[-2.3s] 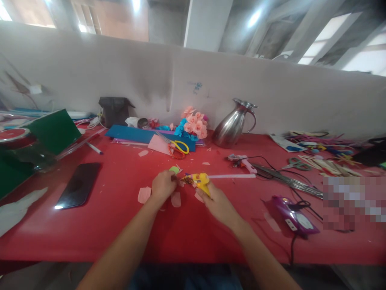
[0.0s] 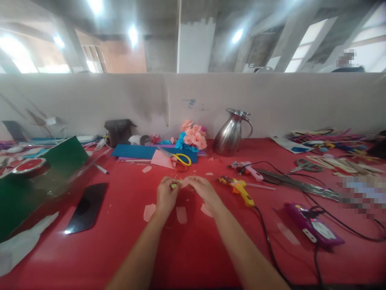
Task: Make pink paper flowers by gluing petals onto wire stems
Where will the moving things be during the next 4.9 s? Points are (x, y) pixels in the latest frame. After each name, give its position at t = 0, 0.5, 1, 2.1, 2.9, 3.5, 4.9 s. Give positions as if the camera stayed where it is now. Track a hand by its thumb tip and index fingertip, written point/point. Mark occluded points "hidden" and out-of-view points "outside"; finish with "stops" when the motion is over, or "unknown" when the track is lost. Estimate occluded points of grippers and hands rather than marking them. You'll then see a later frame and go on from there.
left hand: (178, 184)/(181, 185) (175, 179)/(177, 174) (184, 186)/(182, 186) (183, 189)/(183, 189) (184, 191)/(184, 191) (183, 188)/(182, 191) (184, 186)/(183, 191)

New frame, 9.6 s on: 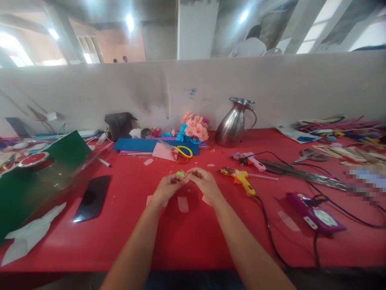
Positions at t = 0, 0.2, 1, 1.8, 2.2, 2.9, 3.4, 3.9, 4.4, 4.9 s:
pink paper petal: (186, 178) (186, 178) (186, 177) (184, 176) (180, 169) (179, 169) (176, 169) (175, 170) (176, 172) (180, 173)
left hand: (187, 182)/(185, 182) (185, 180)/(185, 180) (185, 180)/(184, 181) (185, 179)/(182, 181) (181, 174)/(180, 173) (181, 175)/(182, 174) (180, 173)/(178, 174) (181, 174)/(179, 175) (180, 175)/(179, 176) (182, 177)/(182, 179)
right hand: (188, 176)/(188, 173) (189, 175)/(189, 173) (189, 175)/(189, 171) (189, 172)/(188, 174) (180, 181)/(179, 178) (179, 181)/(175, 184) (179, 182)/(178, 181) (181, 183)/(177, 183) (180, 182)/(177, 184) (185, 176)/(184, 175)

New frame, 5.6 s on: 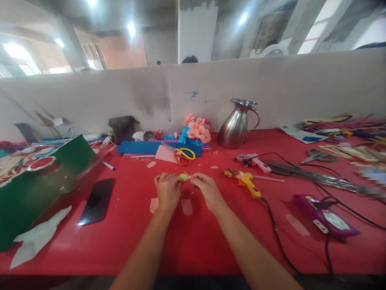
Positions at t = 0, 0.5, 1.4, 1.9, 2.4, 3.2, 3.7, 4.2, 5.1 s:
left hand: (182, 180)/(184, 182) (183, 181)/(185, 181) (188, 183)/(189, 182) (188, 183)/(190, 183) (188, 184)/(191, 184) (189, 182)/(191, 186) (187, 180)/(189, 179) (190, 182)/(192, 184) (191, 181)/(192, 183)
right hand: (191, 179)/(191, 182) (194, 174)/(196, 173) (192, 178)/(191, 174) (188, 181)/(189, 179) (190, 180)/(189, 181) (191, 178)/(191, 178) (212, 167)/(210, 178) (190, 177)/(190, 178) (204, 171)/(203, 176)

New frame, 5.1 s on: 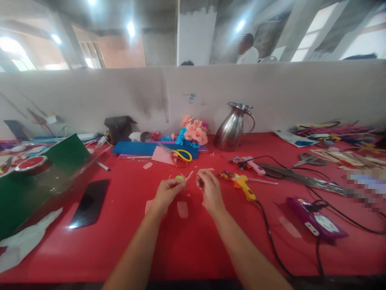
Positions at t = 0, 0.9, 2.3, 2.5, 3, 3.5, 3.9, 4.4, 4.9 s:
pink paper petal: (189, 176) (187, 173) (187, 175) (187, 178) (182, 173) (169, 171) (166, 169) (167, 171) (176, 175)
pink paper petal: (182, 209) (182, 209) (182, 209) (182, 209) (182, 209) (182, 209) (182, 209) (182, 209) (185, 188)
left hand: (187, 183)/(188, 185) (184, 181)/(186, 181) (184, 183)/(185, 183) (184, 184)/(186, 183) (181, 180)/(182, 181) (172, 175)/(171, 175) (169, 174)/(167, 176) (174, 177)/(172, 178) (185, 182)/(185, 182)
right hand: (200, 173)/(199, 178) (194, 174)/(193, 175) (199, 174)/(197, 181) (191, 176)/(190, 178) (212, 173)/(212, 181) (188, 181)/(186, 183) (184, 194)/(182, 194) (183, 198)/(181, 195) (186, 182)/(190, 180)

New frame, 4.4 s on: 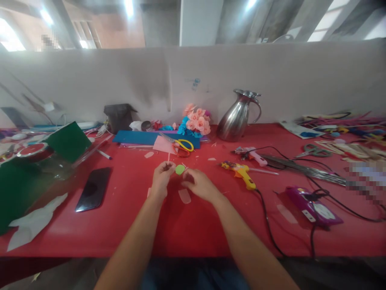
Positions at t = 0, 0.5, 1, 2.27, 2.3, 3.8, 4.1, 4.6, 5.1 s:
pink paper petal: (169, 160) (179, 163) (178, 163) (174, 163) (174, 163) (175, 162) (175, 162) (172, 163) (172, 162)
pink paper petal: (185, 196) (188, 176) (190, 173) (183, 171) (183, 170) (188, 167) (188, 167) (186, 164) (182, 166)
left hand: (176, 166)/(174, 167) (187, 170)/(187, 170) (187, 171)/(189, 172) (183, 168)/(180, 176) (183, 168)/(180, 175) (185, 171)/(185, 173) (186, 172)/(185, 173) (183, 169)/(183, 171) (183, 168)/(183, 170)
right hand: (185, 185)/(183, 183) (188, 170)/(192, 169) (189, 168)/(191, 167) (186, 172)/(186, 174) (185, 172)/(186, 173) (189, 169)/(189, 174) (191, 170)/(189, 174) (192, 168)/(192, 165) (186, 171)/(182, 169)

